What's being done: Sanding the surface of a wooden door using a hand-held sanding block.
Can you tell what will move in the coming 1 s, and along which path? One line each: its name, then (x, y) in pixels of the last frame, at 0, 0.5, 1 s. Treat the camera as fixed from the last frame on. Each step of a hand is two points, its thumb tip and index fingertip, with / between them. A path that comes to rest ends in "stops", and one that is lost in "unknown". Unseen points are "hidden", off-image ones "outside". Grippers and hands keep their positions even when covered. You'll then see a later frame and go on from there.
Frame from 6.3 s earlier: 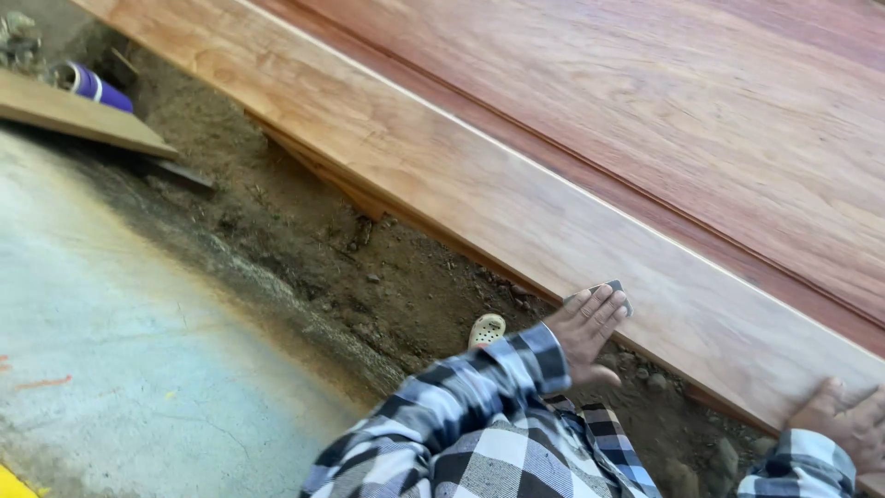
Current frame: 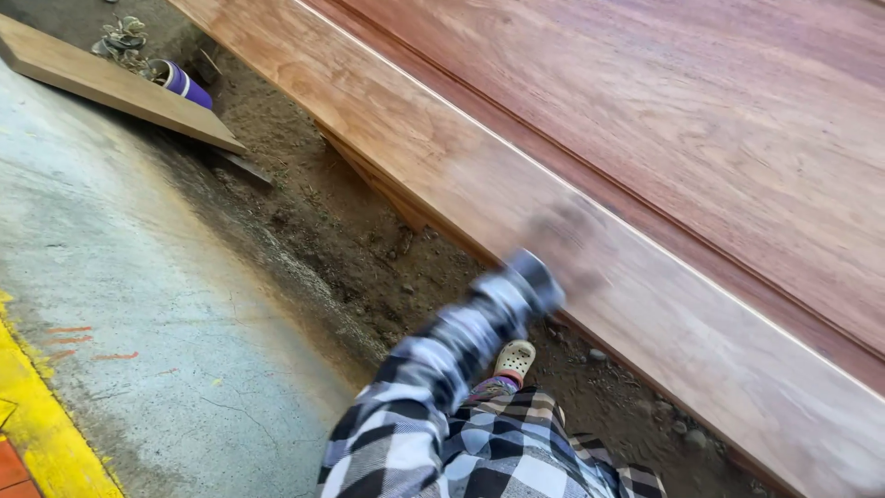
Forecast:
small dark gray sanding block: (570, 217) (724, 328) (479, 171)
left hand: (603, 279)/(593, 214) (754, 426)/(751, 337) (554, 192)/(498, 149)

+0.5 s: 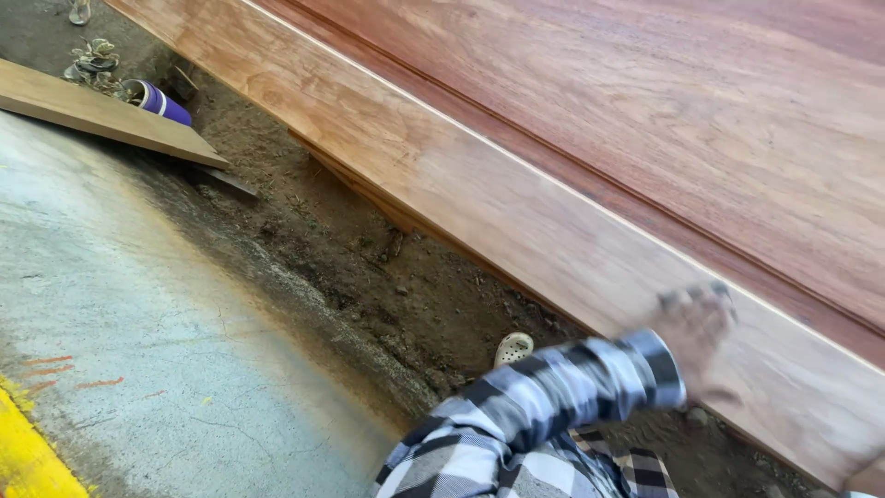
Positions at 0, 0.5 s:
small dark gray sanding block: (696, 300) (445, 169)
left hand: (731, 393)/(721, 307) (520, 184)/(462, 146)

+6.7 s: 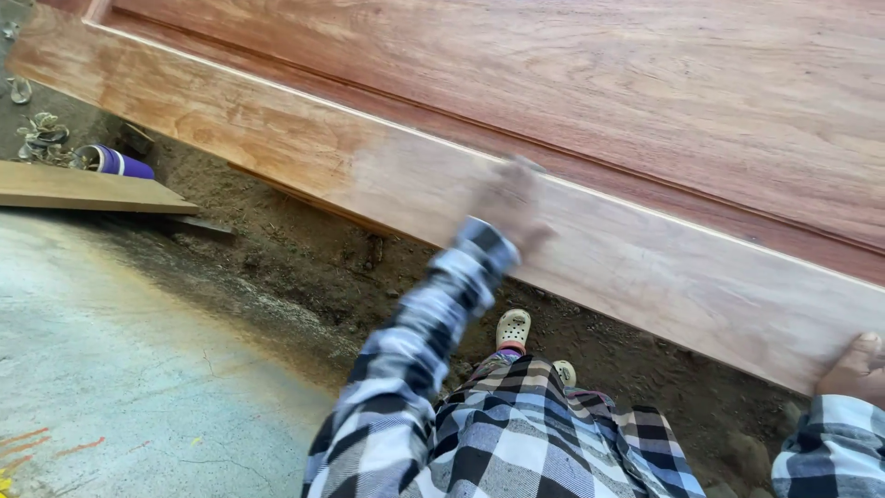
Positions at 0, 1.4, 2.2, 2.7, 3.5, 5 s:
small dark gray sanding block: (520, 173) (403, 179) (616, 272) (778, 303) (610, 229) (618, 236)
left hand: (546, 220)/(516, 164) (469, 209)/(411, 174) (384, 166)/(342, 148) (382, 149)/(339, 139) (387, 145)/(340, 135) (379, 143)/(333, 132)
right hand: (860, 349)/(852, 346) (871, 345)/outside (571, 279)/(626, 249) (705, 330)/(744, 285) (563, 264)/(607, 221) (575, 272)/(625, 227)

